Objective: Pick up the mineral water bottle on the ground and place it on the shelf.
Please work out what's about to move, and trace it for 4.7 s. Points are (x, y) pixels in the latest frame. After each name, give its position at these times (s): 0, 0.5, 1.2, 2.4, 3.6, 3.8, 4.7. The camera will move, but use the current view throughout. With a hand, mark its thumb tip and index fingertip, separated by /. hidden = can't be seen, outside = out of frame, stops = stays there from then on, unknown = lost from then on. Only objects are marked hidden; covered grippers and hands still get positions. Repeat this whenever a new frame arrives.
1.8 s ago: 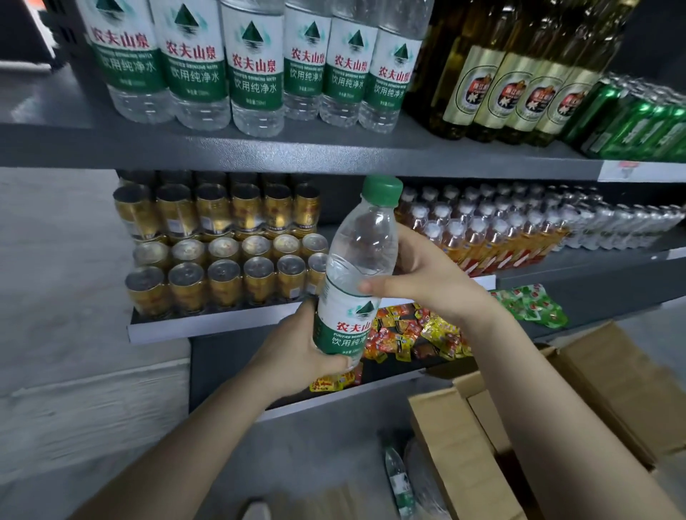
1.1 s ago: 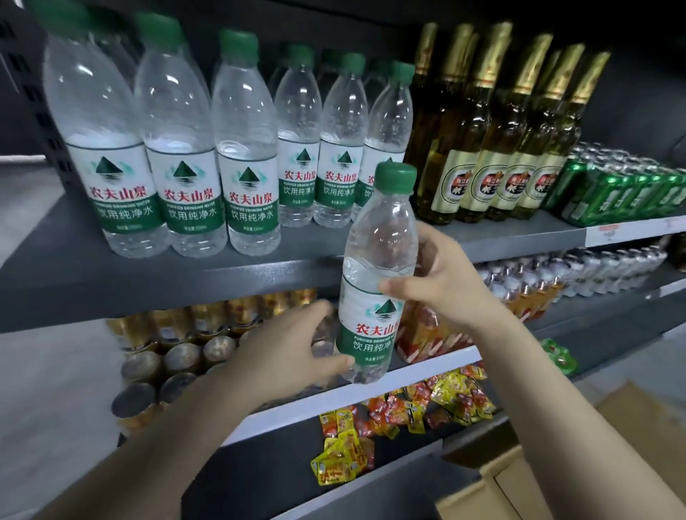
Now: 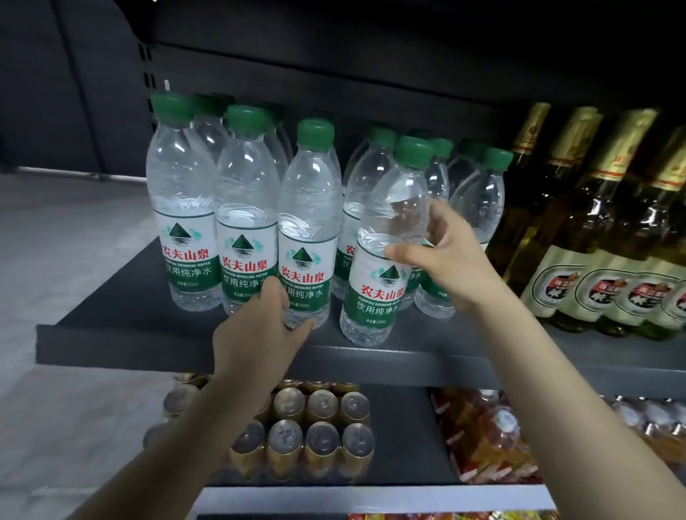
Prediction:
green-capped water bottle: (387, 244) (385, 245) (385, 246) (373, 240) (370, 244) (370, 244) hidden
left hand: (314, 313)/(285, 305) (313, 315)/(282, 308) (311, 316)/(282, 309) (311, 309)/(284, 302) (260, 442)/(260, 416) (255, 509)/(254, 482) outside
right hand: (382, 254)/(394, 211) (383, 260)/(402, 209) (361, 336)/(396, 294) (345, 329)/(381, 292) (365, 449)/(393, 391) outside/(407, 468) outside

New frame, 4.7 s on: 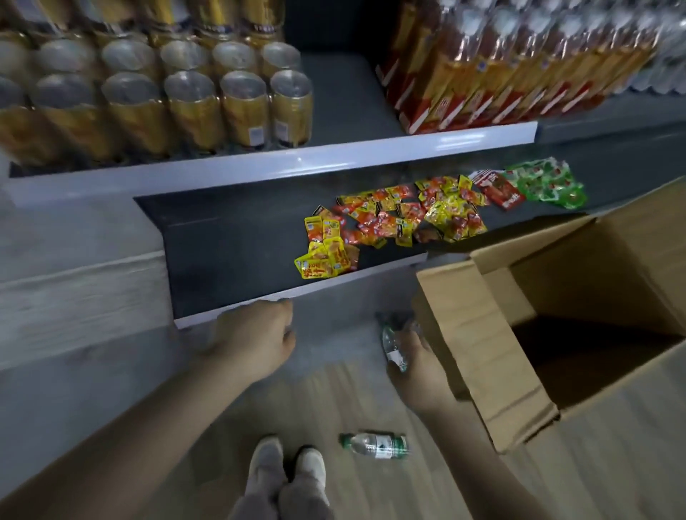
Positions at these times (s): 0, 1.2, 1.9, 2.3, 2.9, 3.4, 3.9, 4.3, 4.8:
green-capped water bottle: (375, 445) (375, 445) (373, 447) (376, 450) (376, 430) (376, 396) (368, 371) (353, 354) (340, 283)
left hand: (293, 313)/(286, 311) (351, 376)/(349, 369) (353, 389)/(350, 382) (355, 389)/(353, 381) (349, 380)/(348, 372) (350, 361)/(347, 356) (331, 343)/(330, 341) (313, 335)/(307, 332) (306, 350)/(284, 286)
right hand: (391, 360)/(394, 333) (382, 421)/(385, 405) (370, 450)/(370, 428) (371, 458)/(364, 434) (375, 437)/(375, 410) (374, 403)/(378, 376) (362, 375)/(372, 348) (347, 361)/(359, 325) (327, 297)/(354, 234)

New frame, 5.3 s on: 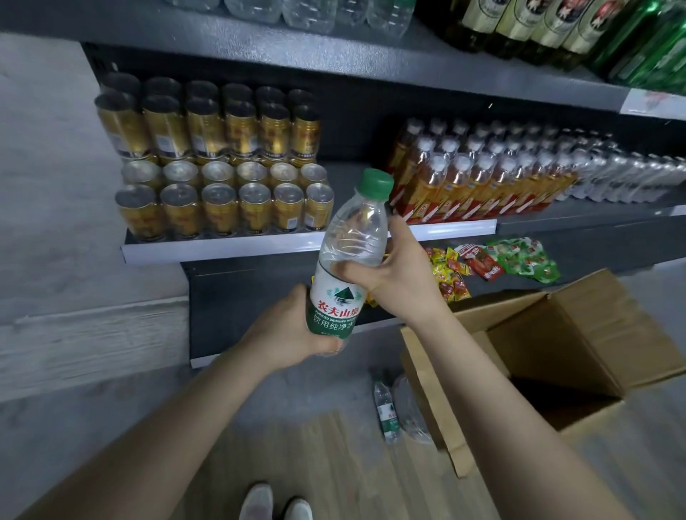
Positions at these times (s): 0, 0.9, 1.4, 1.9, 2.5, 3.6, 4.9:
green-capped water bottle: (348, 263) (355, 153) (416, 61) outside outside outside outside
left hand: (347, 343)/(325, 298) (355, 245)/(333, 202) (415, 172)/(387, 132) (394, 85)/(385, 51) (326, 3)/outside (328, 1)/outside (321, 11)/outside
right hand: (329, 264)/(360, 231) (344, 165)/(366, 130) (401, 91)/(412, 51) outside outside outside (360, 28)/outside

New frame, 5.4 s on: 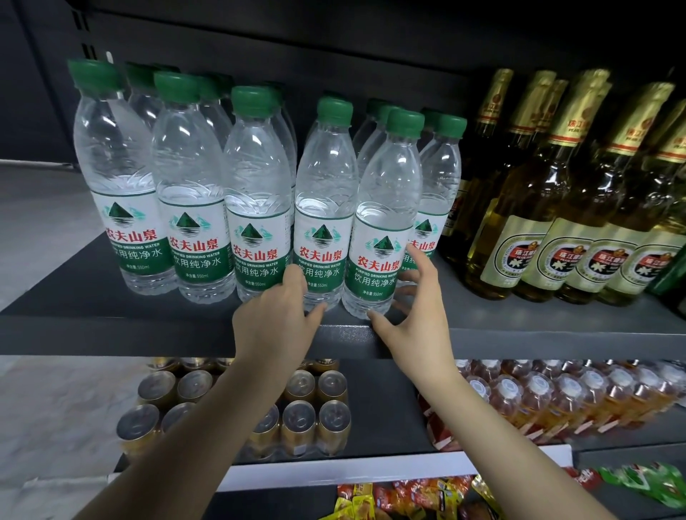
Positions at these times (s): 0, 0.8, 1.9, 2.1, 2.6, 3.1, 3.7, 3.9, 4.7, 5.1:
left hand: (325, 293)/(303, 285) (308, 331)/(304, 326) outside outside outside outside outside outside outside outside
right hand: (365, 310)/(406, 246) (391, 317)/(406, 262) outside/(393, 504) outside outside outside outside outside outside outside

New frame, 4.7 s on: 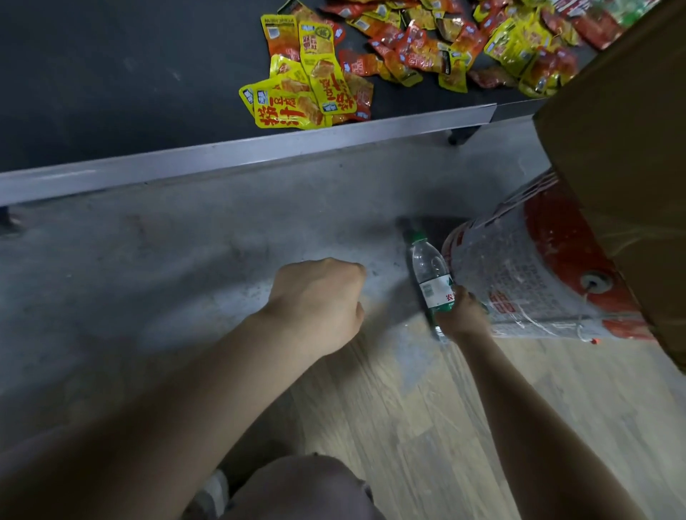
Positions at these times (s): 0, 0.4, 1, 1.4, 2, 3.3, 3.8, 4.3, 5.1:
green-capped water bottle: (433, 284) (432, 282) (407, 296) (418, 295) (433, 263) hidden hidden hidden hidden
left hand: (358, 278)/(356, 269) (358, 268)/(355, 257) (334, 258)/(330, 249) (346, 265)/(339, 257) (354, 279)/(347, 267) unknown
right hand: (435, 311)/(454, 291) (425, 308)/(451, 282) (388, 304)/(409, 290) (402, 297)/(427, 277) (406, 279)/(418, 253) unknown

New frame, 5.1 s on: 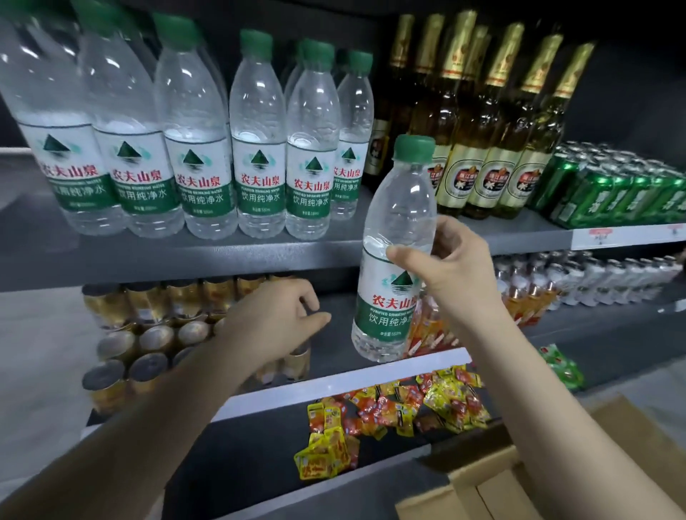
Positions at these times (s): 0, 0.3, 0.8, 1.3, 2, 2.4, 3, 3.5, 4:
green-capped water bottle: (396, 252) (399, 187) (381, 146) (378, 147) (380, 155) (379, 156) (374, 156) (365, 156) (360, 154)
left hand: (331, 312)/(318, 312) (307, 238)/(292, 236) (316, 223)/(295, 214) (314, 227)/(300, 220) (313, 225)/(297, 220) (315, 221)/(296, 218) (317, 222)/(297, 218) (316, 219)/(297, 214) (315, 217)/(294, 211)
right hand: (385, 250)/(400, 225) (390, 184)/(405, 165) (373, 142)/(390, 126) (372, 141)/(386, 125) (371, 190)/(389, 147) (367, 230)/(389, 182) (362, 230)/(385, 183) (355, 230)/(376, 180) (351, 228)/(371, 177)

